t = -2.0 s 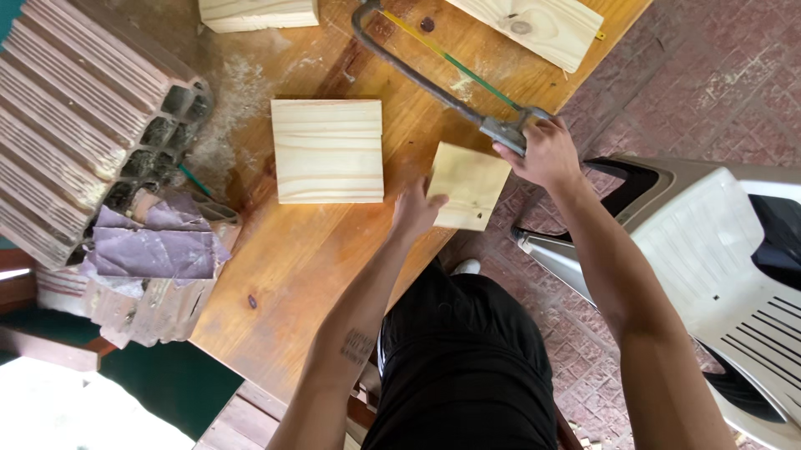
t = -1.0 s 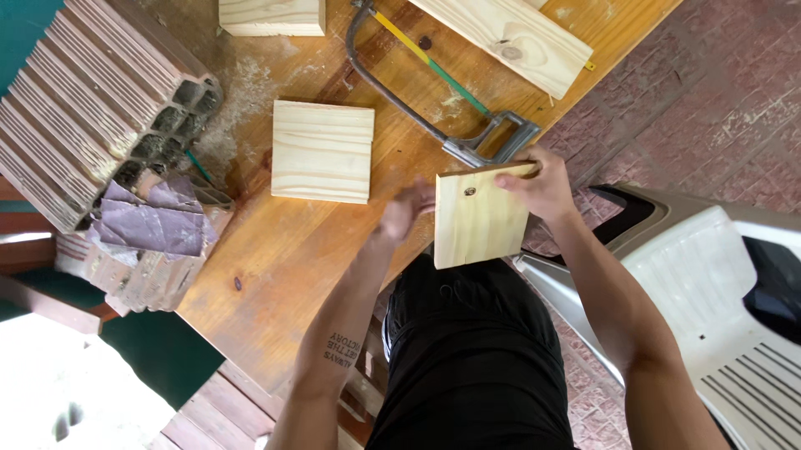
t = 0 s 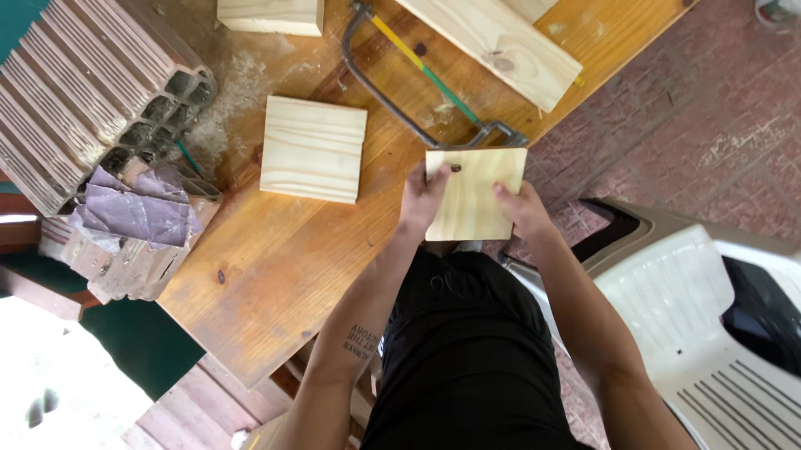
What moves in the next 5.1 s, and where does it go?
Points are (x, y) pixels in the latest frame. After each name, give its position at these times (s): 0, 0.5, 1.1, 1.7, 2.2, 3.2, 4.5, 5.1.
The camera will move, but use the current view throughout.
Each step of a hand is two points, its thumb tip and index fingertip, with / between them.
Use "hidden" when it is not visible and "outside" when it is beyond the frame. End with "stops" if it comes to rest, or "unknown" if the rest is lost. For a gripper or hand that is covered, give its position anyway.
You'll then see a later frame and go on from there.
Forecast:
square pine board with dark knot: (474, 194) (461, 199) (452, 198) (470, 193) (503, 130) (541, 50) (563, 20) (560, 14)
loose hacksaw blade: hidden hidden hidden hidden hidden (569, 21) (530, 9) (566, 48)
left hand: (447, 167)/(443, 176) (421, 161)/(423, 185) (448, 189)/(434, 177) (463, 180)/(444, 174) (479, 126)/(468, 132) (523, 44)/(495, 72) (539, 55)/outside (569, 25)/(569, 16)
right hand: (493, 184)/(493, 192) (474, 186)/(479, 203) (441, 200)/(458, 200) (467, 196)/(484, 195) (579, 93)/(588, 84) (605, 73)/(615, 67) (556, 75)/(561, 67) (587, 69)/(570, 64)

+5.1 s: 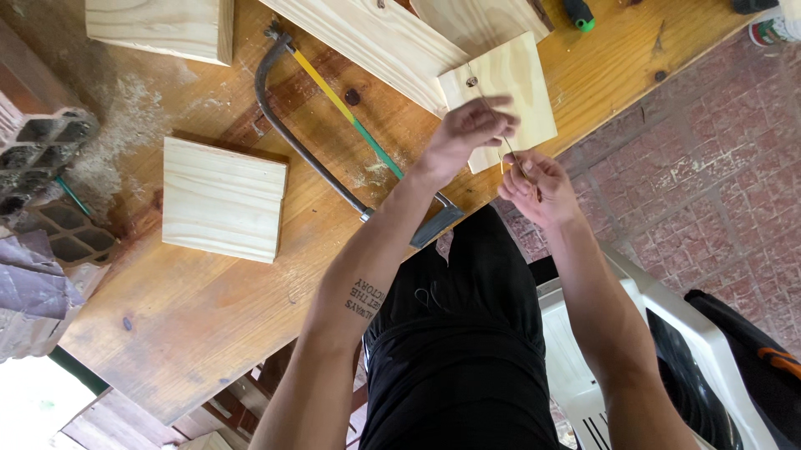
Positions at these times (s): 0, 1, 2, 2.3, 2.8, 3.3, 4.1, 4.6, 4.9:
loose hacksaw blade: (503, 136) (487, 85) (479, 82) (479, 83) (482, 86) (482, 87) (478, 85) stops
left hand: (506, 120)/(511, 101) (490, 137)/(456, 80) (491, 143)/(456, 80) (481, 141)/(457, 83) (479, 144)/(457, 80) (480, 144)/(457, 80) (497, 148)/(455, 81) (490, 147)/(455, 76) (489, 152)/(455, 79)
right hand: (522, 165)/(505, 157) (504, 156)/(500, 152) (499, 158)/(500, 143) stops

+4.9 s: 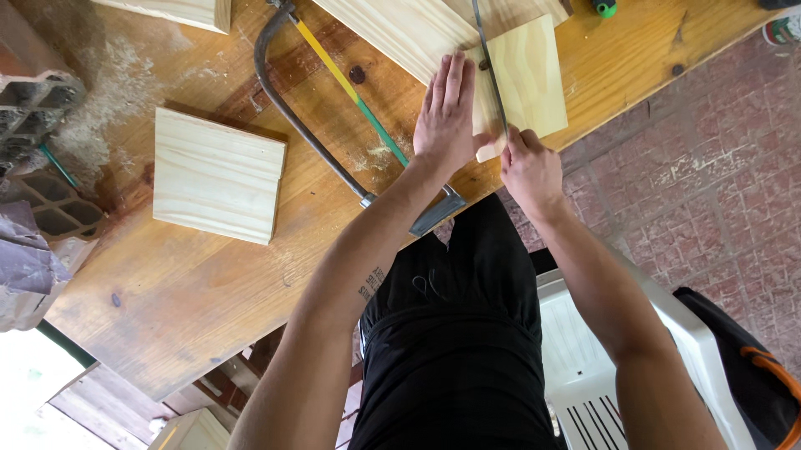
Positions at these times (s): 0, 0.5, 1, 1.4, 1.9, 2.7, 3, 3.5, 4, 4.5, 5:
square pine board with dark knot: (513, 86) (512, 86) (512, 87) (509, 89) (540, 96) (561, 108) (565, 117) (572, 114) (576, 113) (572, 105) (574, 105)
loose hacksaw blade: (489, 67) (488, 64) (489, 58) (635, 57) (582, 33) (587, 23) (562, 49) (564, 59) (562, 57) (560, 82) (558, 79)
left hand: (496, 142)/(467, 62) (495, 141)/(466, 62) (502, 138)/(467, 61) (483, 124)/(464, 124) (498, 137)/(487, 128) (498, 121)/(492, 115) (520, 120)/(528, 76) (519, 125)/(539, 102) (533, 107)/(609, 80) (523, 95)/(600, 71) (529, 94)/(607, 66)
right hand: (508, 142)/(506, 128) (502, 135)/(503, 127) (505, 124)/(498, 115) (588, 125)/(594, 112) (567, 126)/(566, 116) (571, 148)/(580, 109) (556, 160)/(558, 121) (551, 173)/(560, 135) (557, 160)/(561, 130) (561, 182)/(557, 151) (558, 175)/(556, 148)

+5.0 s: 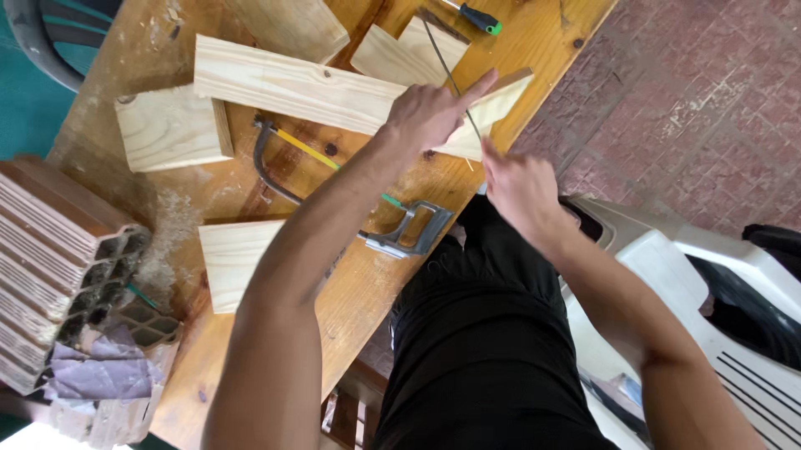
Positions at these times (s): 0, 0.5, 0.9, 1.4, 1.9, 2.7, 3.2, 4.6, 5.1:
square pine board with dark knot: (484, 104) (487, 104) (481, 105) (485, 105) (486, 100) (483, 104) (494, 111) (495, 116) (496, 109)
right hand: (493, 158)/(482, 139) (485, 140)/(474, 121) (494, 170)/(484, 153) (491, 149)/(477, 135) (494, 154)/(482, 130) (490, 155)/(479, 133) (482, 150)/(476, 123) (494, 171)/(483, 144) (489, 153)/(477, 120)

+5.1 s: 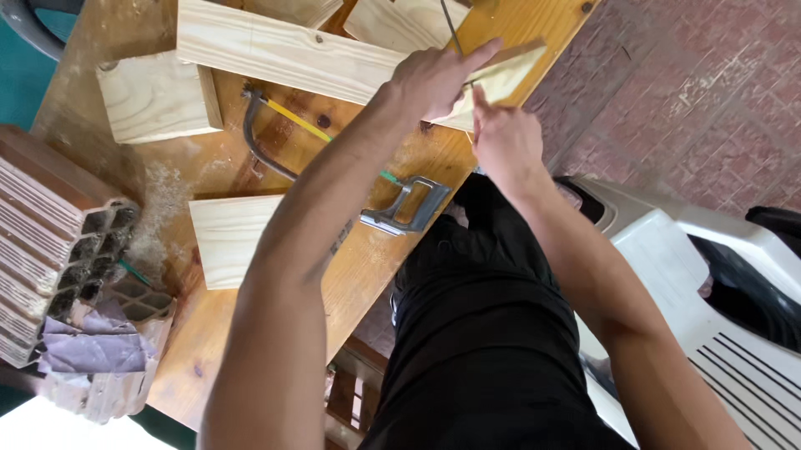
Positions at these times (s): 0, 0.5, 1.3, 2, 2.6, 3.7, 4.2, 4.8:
square pine board with dark knot: (496, 76) (488, 72) (461, 67) (473, 53) (483, 51) (484, 54) (482, 57) (483, 62)
loose hacksaw blade: (457, 42) (497, 144) (609, 78) (521, 7) (493, 26) (483, 6) (480, 16) (480, 12)
left hand: (441, 93)/(496, 40) (449, 89)/(485, 26) (444, 65)/(466, 53) (463, 70)/(462, 53) (471, 66)/(465, 50) (473, 66)/(463, 53) (469, 73)/(458, 69) (470, 79)/(457, 72)
right hand: (487, 124)/(475, 88) (524, 228)/(523, 203) (555, 157)/(559, 156) (525, 108)/(525, 71) (509, 98)/(512, 69) (513, 80)/(509, 51) (503, 104)/(495, 74) (500, 92)/(490, 65)

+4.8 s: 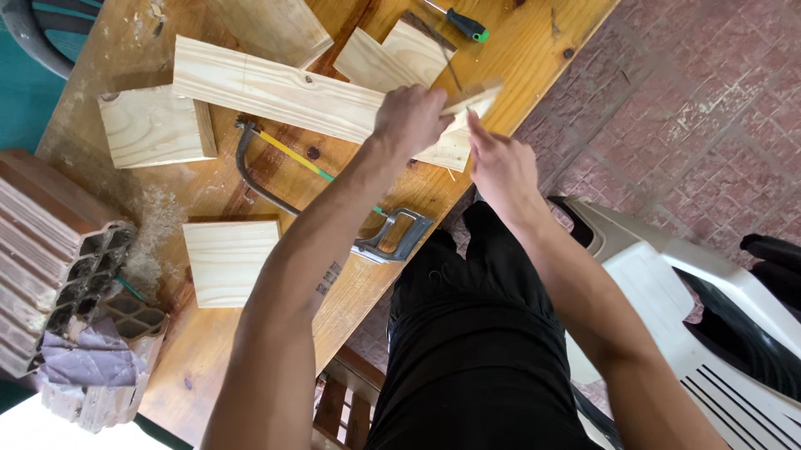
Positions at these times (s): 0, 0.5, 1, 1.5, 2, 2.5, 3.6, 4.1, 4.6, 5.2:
loose hacksaw blade: (451, 70) (458, 82) (458, 82) (459, 93) (458, 84) (457, 93) (463, 103) (455, 92) (462, 110) (456, 87)
right hand: (472, 143)/(462, 119) (492, 154)/(478, 133) (487, 150)/(475, 128) (489, 163)/(483, 142) (485, 150)/(477, 127) (498, 169)/(490, 151) (490, 168)/(480, 142) (484, 169)/(471, 136) (494, 184)/(481, 160) (480, 166)/(471, 123)

